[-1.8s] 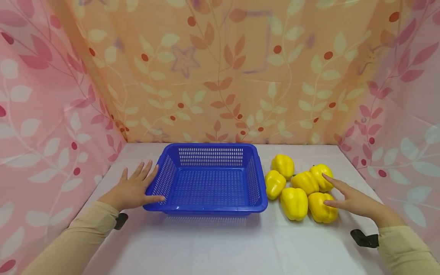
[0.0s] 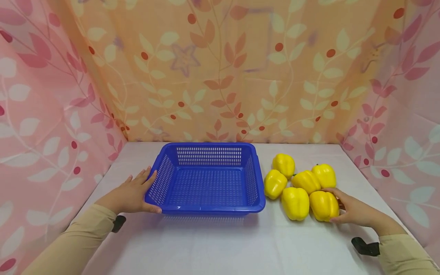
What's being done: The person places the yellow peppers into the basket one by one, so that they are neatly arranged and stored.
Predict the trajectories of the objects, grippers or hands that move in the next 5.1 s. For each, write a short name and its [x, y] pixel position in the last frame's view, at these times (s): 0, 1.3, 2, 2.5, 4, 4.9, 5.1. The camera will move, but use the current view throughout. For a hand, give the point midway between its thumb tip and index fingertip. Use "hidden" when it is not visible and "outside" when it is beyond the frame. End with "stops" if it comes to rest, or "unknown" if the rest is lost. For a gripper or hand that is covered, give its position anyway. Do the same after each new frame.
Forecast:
yellow bell pepper: [324, 206] [328, 192] [299, 165] [276, 155] [224, 152] [193, 157] [189, 158]
right hand: [326, 206] [330, 193] [302, 165] [277, 155] [225, 153] [194, 159] [190, 160]

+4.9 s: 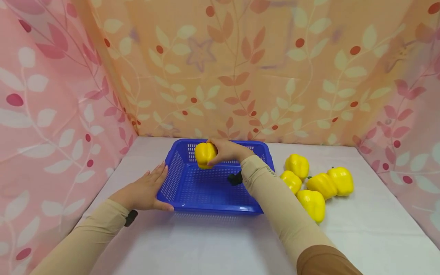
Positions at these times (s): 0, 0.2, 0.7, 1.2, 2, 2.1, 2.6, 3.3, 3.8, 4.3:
yellow bell pepper: [205, 155] [200, 156] [197, 162] [199, 167] stops
right hand: [206, 157] [202, 158] [197, 164] [199, 168] [199, 165] [199, 165] [201, 161] [211, 155] [221, 150] [237, 152]

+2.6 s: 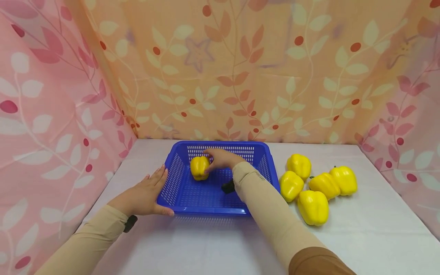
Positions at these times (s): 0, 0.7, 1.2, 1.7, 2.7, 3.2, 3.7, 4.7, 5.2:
yellow bell pepper: [313, 207] [313, 207] [313, 207] [313, 207] [313, 207] [313, 207] [313, 207] [318, 216] [318, 215]
right hand: [202, 163] [211, 156] [221, 151] [237, 153] [282, 164] [299, 178] [308, 186] [316, 205] [316, 204]

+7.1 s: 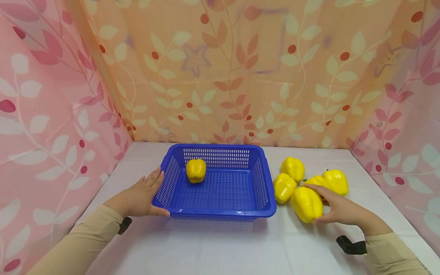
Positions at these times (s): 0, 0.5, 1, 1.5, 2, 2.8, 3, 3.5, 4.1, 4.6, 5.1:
yellow bell pepper: [307, 204] [308, 199] [306, 189] [298, 176] [287, 168] [260, 157] [255, 154] [240, 154] [225, 157] [219, 159] [216, 161]
right hand: [309, 204] [310, 199] [309, 189] [303, 177] [289, 165] [260, 154] [256, 152] [241, 152] [225, 157] [218, 157] [216, 159]

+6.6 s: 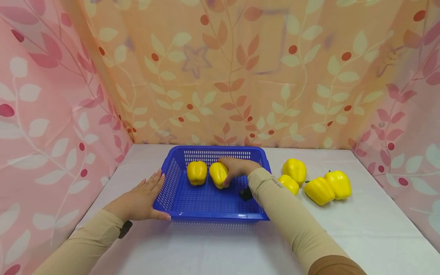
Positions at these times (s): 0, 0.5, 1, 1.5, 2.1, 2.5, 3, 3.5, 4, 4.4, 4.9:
right hand: [218, 174] [220, 173] [217, 173] [219, 170] [220, 167] [226, 164] [236, 159] [253, 156] [273, 159] [284, 167] [289, 178]

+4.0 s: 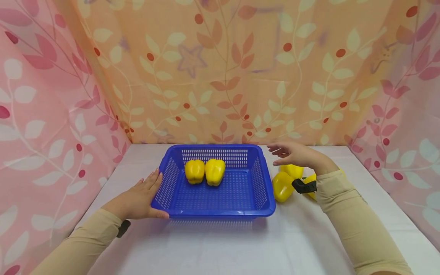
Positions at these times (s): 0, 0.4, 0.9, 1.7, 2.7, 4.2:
right hand: [269, 156] [280, 165] [285, 176] [284, 179] [284, 182] [284, 188]

